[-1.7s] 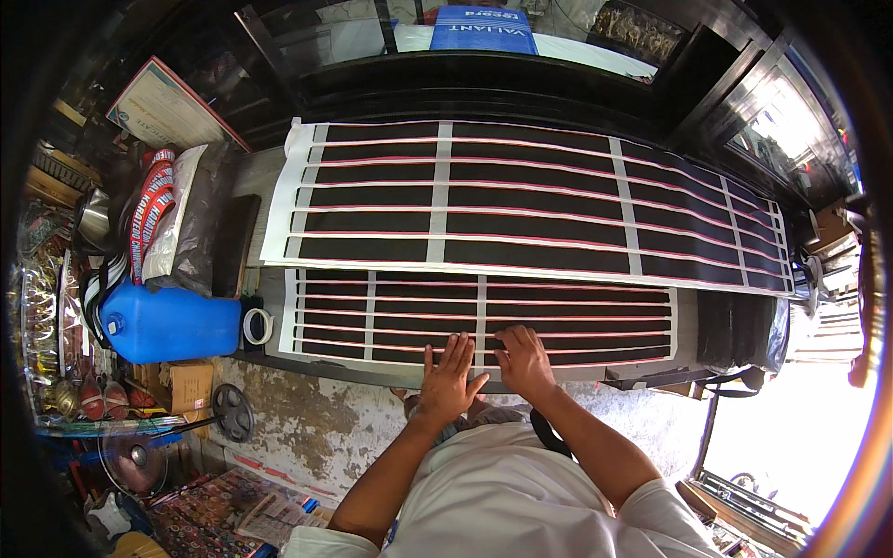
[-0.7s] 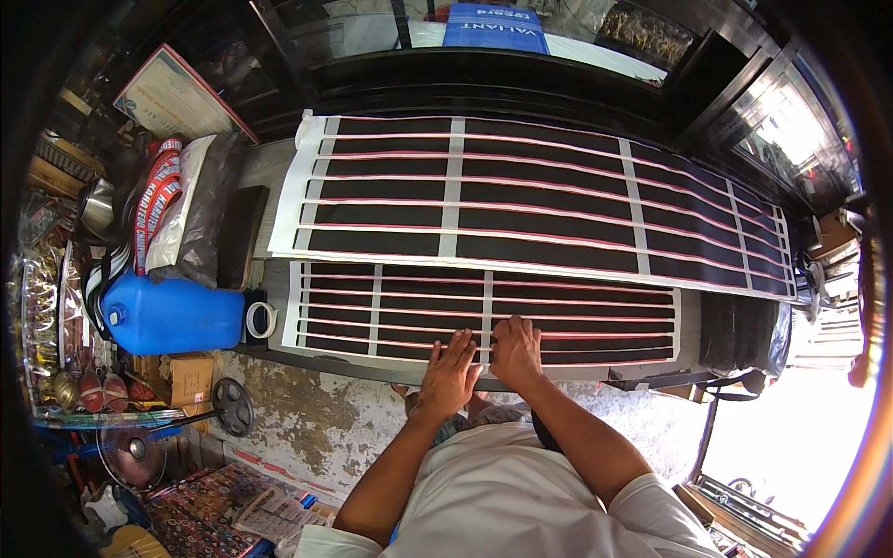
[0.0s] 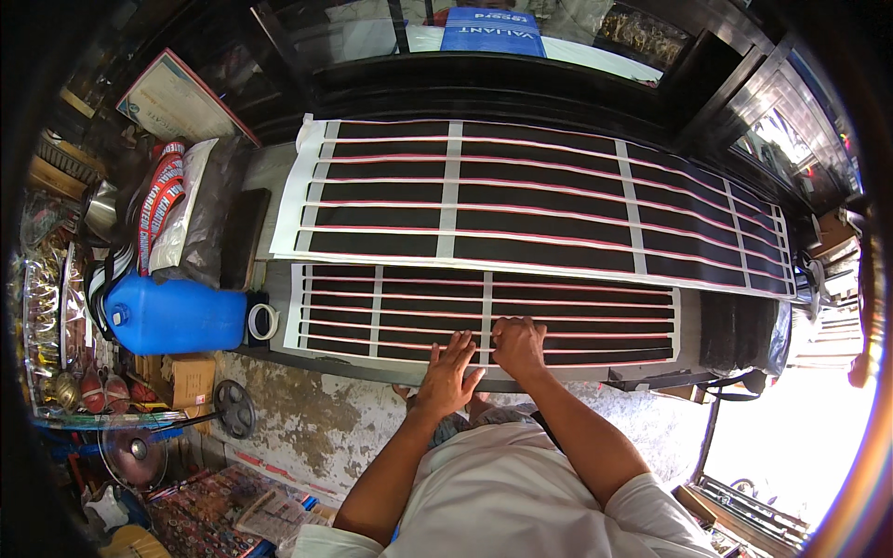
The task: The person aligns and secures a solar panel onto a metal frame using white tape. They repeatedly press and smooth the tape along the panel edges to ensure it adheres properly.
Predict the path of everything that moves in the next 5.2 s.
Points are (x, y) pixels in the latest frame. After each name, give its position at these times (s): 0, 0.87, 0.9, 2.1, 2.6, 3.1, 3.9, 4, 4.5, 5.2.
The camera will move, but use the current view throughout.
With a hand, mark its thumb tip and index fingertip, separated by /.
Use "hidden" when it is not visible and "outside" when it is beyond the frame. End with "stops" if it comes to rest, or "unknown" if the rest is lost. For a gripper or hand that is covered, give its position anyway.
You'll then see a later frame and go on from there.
left hand: (483, 372)/(473, 344) (481, 377)/(474, 350) (481, 377)/(473, 350) (473, 344)/(474, 338) (484, 349)/(486, 337) (483, 350)/(486, 338) (429, 347)/(426, 334) (392, 351)/(385, 335) (437, 358)/(435, 345) (481, 351)/(482, 338)
right hand: (502, 341)/(497, 335) (505, 353)/(497, 342) (505, 353)/(498, 342) (501, 346)/(497, 338) (502, 343)/(499, 337) (506, 349)/(503, 338) (543, 347)/(547, 330) (569, 353)/(572, 340) (576, 362)/(576, 351) (506, 355)/(499, 341)

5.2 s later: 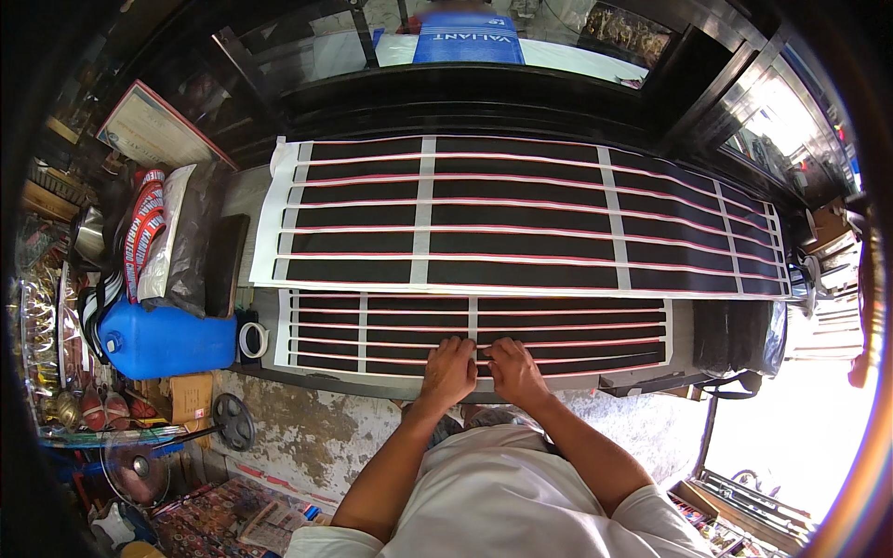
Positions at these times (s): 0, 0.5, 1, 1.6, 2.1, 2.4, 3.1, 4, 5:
left hand: (470, 362)/(471, 349) (457, 364)/(458, 347) (407, 384)/(402, 363) (418, 374)/(401, 343) (444, 376)/(427, 343) (421, 369)/(403, 338) (386, 358)/(369, 333) unknown
right hand: (494, 366)/(487, 352) (495, 367)/(488, 352) (478, 359)/(475, 355) (556, 374)/(553, 368) (565, 376)/(565, 368) (627, 350)/(638, 344) (666, 326)/(667, 330) (668, 333)/(668, 332) (552, 353)/(548, 346)

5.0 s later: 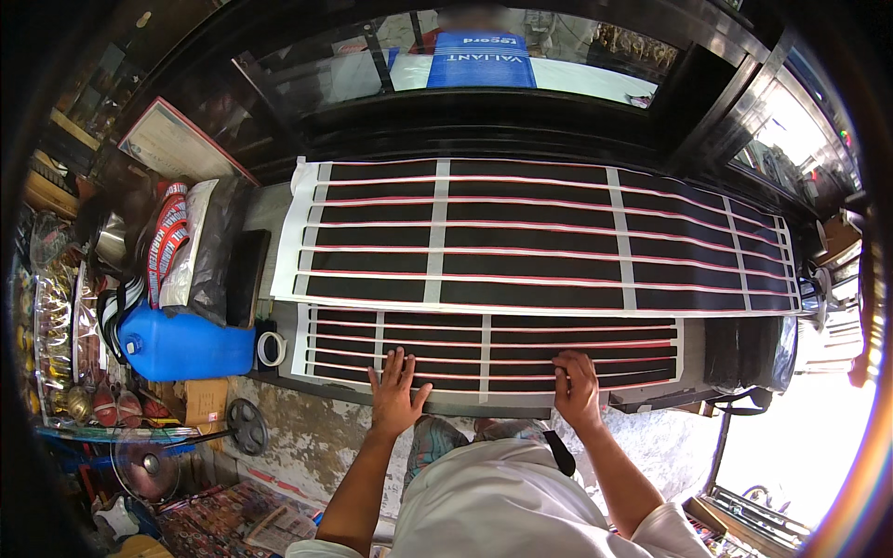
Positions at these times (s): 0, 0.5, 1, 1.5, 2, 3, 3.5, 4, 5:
left hand: (429, 387)/(411, 355) (455, 393)/(438, 358) (457, 395)/(437, 357) (465, 396)/(440, 356) (486, 397)/(465, 358) (486, 384)/(478, 357) stops
right hand: (563, 370)/(559, 362) (552, 377)/(548, 371) (516, 381)/(511, 363) (500, 381)/(497, 363) (500, 381)/(497, 362) (502, 358)/(501, 342) (501, 360)/(503, 346) (501, 351)/(503, 344) (499, 362)/(494, 348)

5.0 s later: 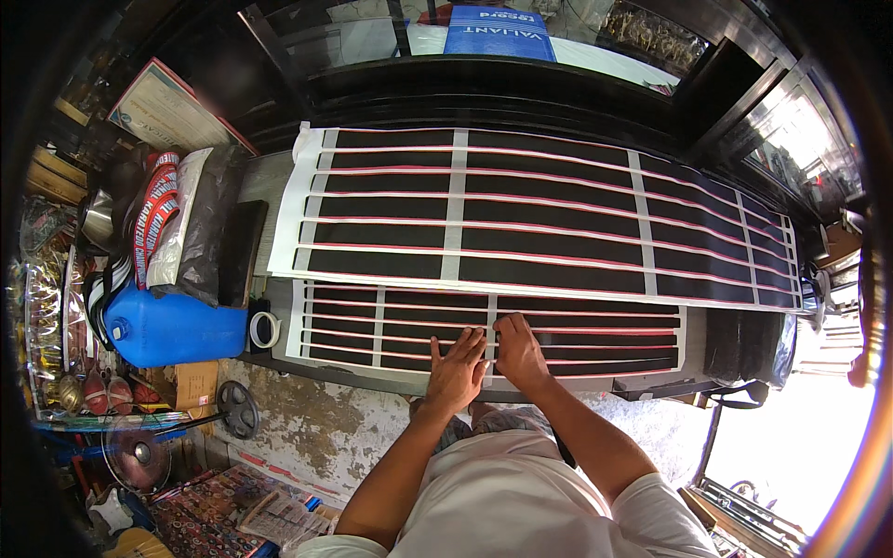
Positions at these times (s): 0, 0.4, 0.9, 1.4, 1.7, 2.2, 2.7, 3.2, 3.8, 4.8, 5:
left hand: (485, 364)/(484, 339) (487, 371)/(480, 340) (410, 356)/(393, 330) (400, 348)/(385, 322) stops
right hand: (503, 345)/(498, 330) (503, 339)/(501, 330) (500, 344)/(498, 330) (497, 343)/(495, 331) (497, 344)/(495, 330) (496, 344)/(494, 330) (501, 343)/(493, 328) (505, 341)/(495, 328) (493, 338)/(492, 326) (527, 353)/(526, 340) (584, 391)/(590, 379)

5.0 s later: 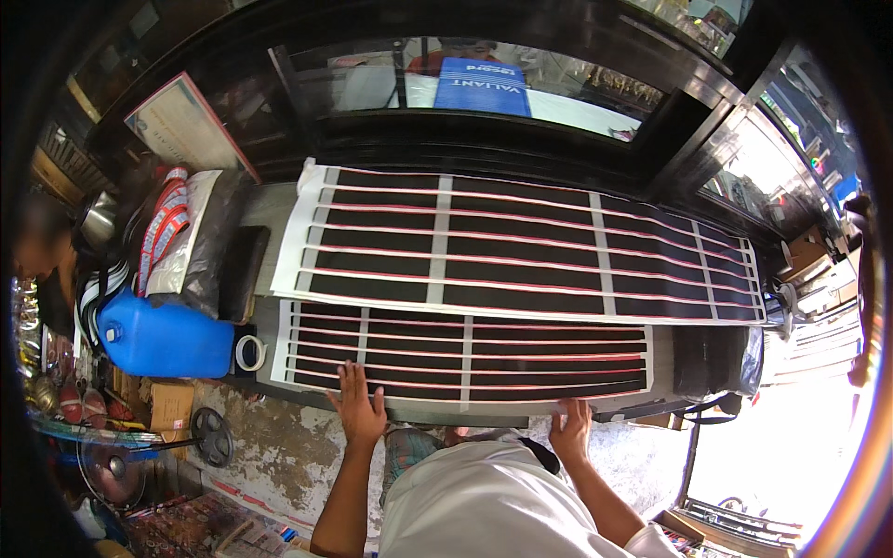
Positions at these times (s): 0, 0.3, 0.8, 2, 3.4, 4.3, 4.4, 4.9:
left hand: (378, 388)/(356, 365) (373, 403)/(351, 380) (371, 404)/(350, 380) (374, 377)/(355, 355) (404, 375)/(388, 349) (398, 352)/(395, 339) (399, 354)/(399, 341) (424, 355)/(422, 344)
right hand: (557, 414)/(561, 403) (594, 426)/(602, 417) (631, 367)/(642, 360) (631, 351)/(637, 341) (567, 359)/(570, 349) (487, 360)/(486, 349) stops

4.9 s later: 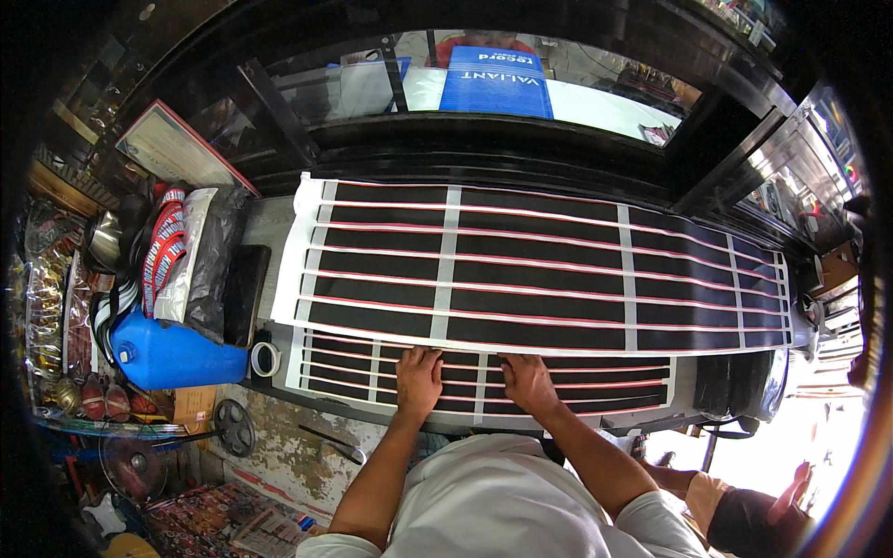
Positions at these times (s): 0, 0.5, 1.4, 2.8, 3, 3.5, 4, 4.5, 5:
left hand: (440, 363)/(438, 351) (466, 364)/(463, 355) (384, 370)/(378, 353) (389, 371)/(369, 347) (389, 371)/(370, 347) (454, 368)/(452, 353) (466, 367)/(464, 355) stops
right hand: (505, 368)/(505, 357) (503, 368)/(500, 357) (654, 369)/(663, 366) (669, 355)/(681, 358) (664, 354)/(676, 347) (496, 370)/(495, 358) (497, 368)/(496, 357) (497, 368)/(498, 361) (494, 365)/(492, 354)

